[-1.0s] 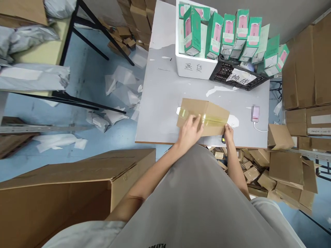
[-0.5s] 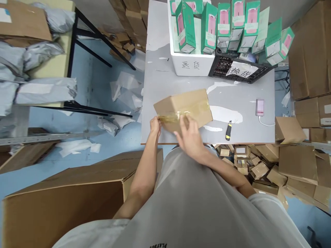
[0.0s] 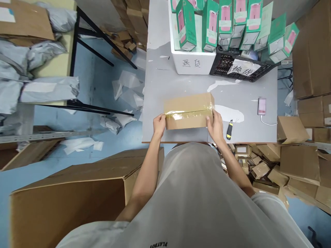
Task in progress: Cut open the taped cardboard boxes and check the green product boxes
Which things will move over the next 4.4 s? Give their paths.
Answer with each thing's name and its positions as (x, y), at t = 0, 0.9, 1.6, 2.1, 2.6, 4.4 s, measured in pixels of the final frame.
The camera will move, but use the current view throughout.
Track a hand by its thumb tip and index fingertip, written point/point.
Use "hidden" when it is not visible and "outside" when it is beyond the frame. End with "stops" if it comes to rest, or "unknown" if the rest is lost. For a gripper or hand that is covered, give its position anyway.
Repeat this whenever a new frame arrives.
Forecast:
small taped cardboard box: (189, 112) (195, 115) (191, 115) (191, 115) (193, 115) (199, 121)
yellow and black utility knife: (230, 130) hidden (181, 117) (182, 117) (189, 116) (224, 118)
left hand: (165, 115)/(167, 116) (178, 120)/(178, 113) (177, 122)/(179, 113) (178, 123)/(179, 113) (178, 122)/(179, 112) (182, 121)/(182, 112)

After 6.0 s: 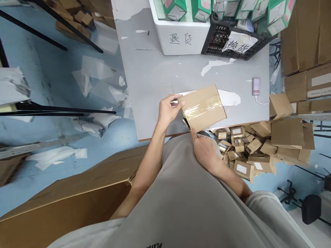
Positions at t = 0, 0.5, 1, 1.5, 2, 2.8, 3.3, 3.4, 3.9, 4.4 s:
small taped cardboard box: (203, 109) (202, 106) (201, 103) (200, 103) (200, 105) (193, 105) (184, 111) (192, 108) (200, 108) (200, 109)
yellow and black utility knife: (188, 126) (232, 108) (223, 104) (222, 103) (224, 111) (232, 103) (212, 104) (220, 102) (221, 102) (189, 110)
left hand: (184, 102)/(183, 96) (189, 94)/(186, 87) (217, 105)/(220, 100) (217, 105)/(219, 101) (216, 106)/(220, 100) (204, 108)/(207, 100) (167, 118)/(162, 109) (171, 116)/(168, 108) (182, 113)/(178, 105) (182, 114)/(180, 105)
right hand: (198, 143)/(191, 128) (231, 112)/(234, 101) (225, 111)/(224, 100) (225, 114)/(223, 100) (228, 124)/(226, 110) (232, 105)/(227, 105) (212, 104)/(209, 106) (219, 105)/(216, 106) (222, 107)/(219, 100) (198, 112)/(186, 109)

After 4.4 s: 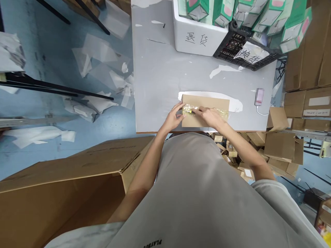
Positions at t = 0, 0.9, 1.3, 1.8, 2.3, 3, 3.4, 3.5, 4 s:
small taped cardboard box: (205, 112) (204, 111) (205, 111) (205, 111) (198, 112) (204, 109) (214, 114) stops
yellow and black utility knife: (194, 112) (224, 112) (196, 110) (206, 112) (241, 115) (237, 113) (238, 113) (237, 114) (204, 123)
left hand: (187, 114)/(186, 104) (187, 114)/(183, 103) (188, 113)/(184, 103) (187, 113)/(183, 103) (181, 112)/(176, 102) (178, 111)/(171, 99) (190, 108)/(188, 100) (190, 104)/(190, 98) (198, 106)/(198, 100)
right hand: (203, 114)/(192, 109) (231, 114)/(222, 110) (202, 111)/(193, 109) (211, 114)/(206, 113) (242, 116)/(237, 114) (229, 113)/(230, 115) (232, 114)/(231, 117) (232, 114)/(231, 118) (206, 128)/(205, 118)

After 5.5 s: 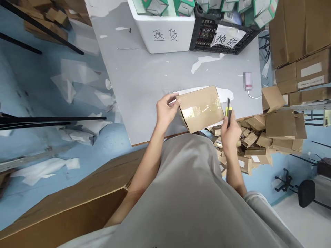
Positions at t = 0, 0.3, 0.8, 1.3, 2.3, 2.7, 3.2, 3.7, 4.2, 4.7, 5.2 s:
small taped cardboard box: (201, 109) (195, 107) (194, 107) (193, 106) (197, 108) (197, 109) (198, 106) (202, 109) (187, 107) (179, 112) (188, 104)
yellow and black utility knife: (229, 114) (239, 104) (257, 97) (253, 95) (255, 99) (233, 103) (235, 104) (238, 106) (244, 109) stops
left hand: (182, 100)/(180, 95) (179, 92)/(177, 91) (216, 104)/(219, 99) (216, 105)/(219, 100) (215, 105)/(216, 98) (167, 110)/(162, 105) (179, 115)/(178, 112) (184, 111)/(183, 113) (161, 105)/(155, 105) (156, 112)/(149, 111) (163, 108)/(159, 107)
right hand: (224, 119)/(228, 110) (221, 114)/(222, 104) (227, 112)/(223, 102) (225, 112)/(222, 104) (237, 111)/(238, 102) (224, 108)/(226, 105) (222, 105)/(217, 101) (225, 104)/(220, 99) (213, 105)/(214, 103) (202, 106)/(204, 109) (211, 103)/(209, 100)

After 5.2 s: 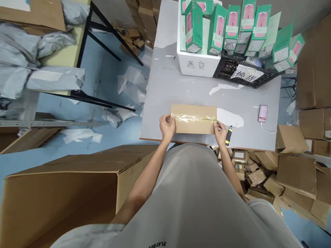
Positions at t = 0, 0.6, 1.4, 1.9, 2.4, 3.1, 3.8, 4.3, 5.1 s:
green product box with pink picture: hidden (192, 114) (192, 114) (192, 114) (189, 114) (188, 113) (203, 111) (197, 102) (191, 110)
left hand: (173, 117)/(171, 116) (178, 120)/(171, 105) (186, 136)/(189, 123) (185, 127)/(188, 121) (181, 116)/(187, 110) (175, 114)/(186, 105) (184, 109)/(192, 103) (194, 124)/(190, 111) (192, 130)/(177, 111)
right hand: (215, 124)/(215, 121) (214, 122)/(213, 119) (198, 113)/(196, 111) (213, 118)/(211, 111) (200, 119)/(198, 115) (196, 119)/(195, 110) (202, 128)/(208, 117) (197, 120)/(202, 107) (193, 123)/(203, 104)

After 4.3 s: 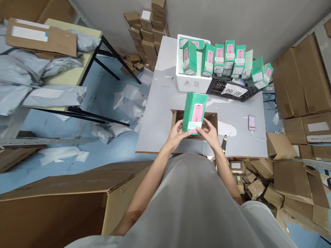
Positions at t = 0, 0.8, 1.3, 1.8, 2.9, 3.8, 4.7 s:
green product box with pink picture: (194, 113) (190, 119) (195, 120) (193, 120) (191, 127) (191, 119) (192, 69)
left hand: (193, 131)/(189, 121) (191, 137)/(177, 121) (186, 137)/(185, 129) (186, 138)/(181, 127) (179, 119)/(180, 117) (187, 112)/(184, 110) (192, 77)/(186, 74)
right hand: (195, 127)/(199, 117) (192, 130)/(199, 114) (197, 127)/(200, 115) (196, 120)/(207, 107) (188, 141)/(193, 132) (202, 109)/(194, 116) (194, 80)/(196, 77)

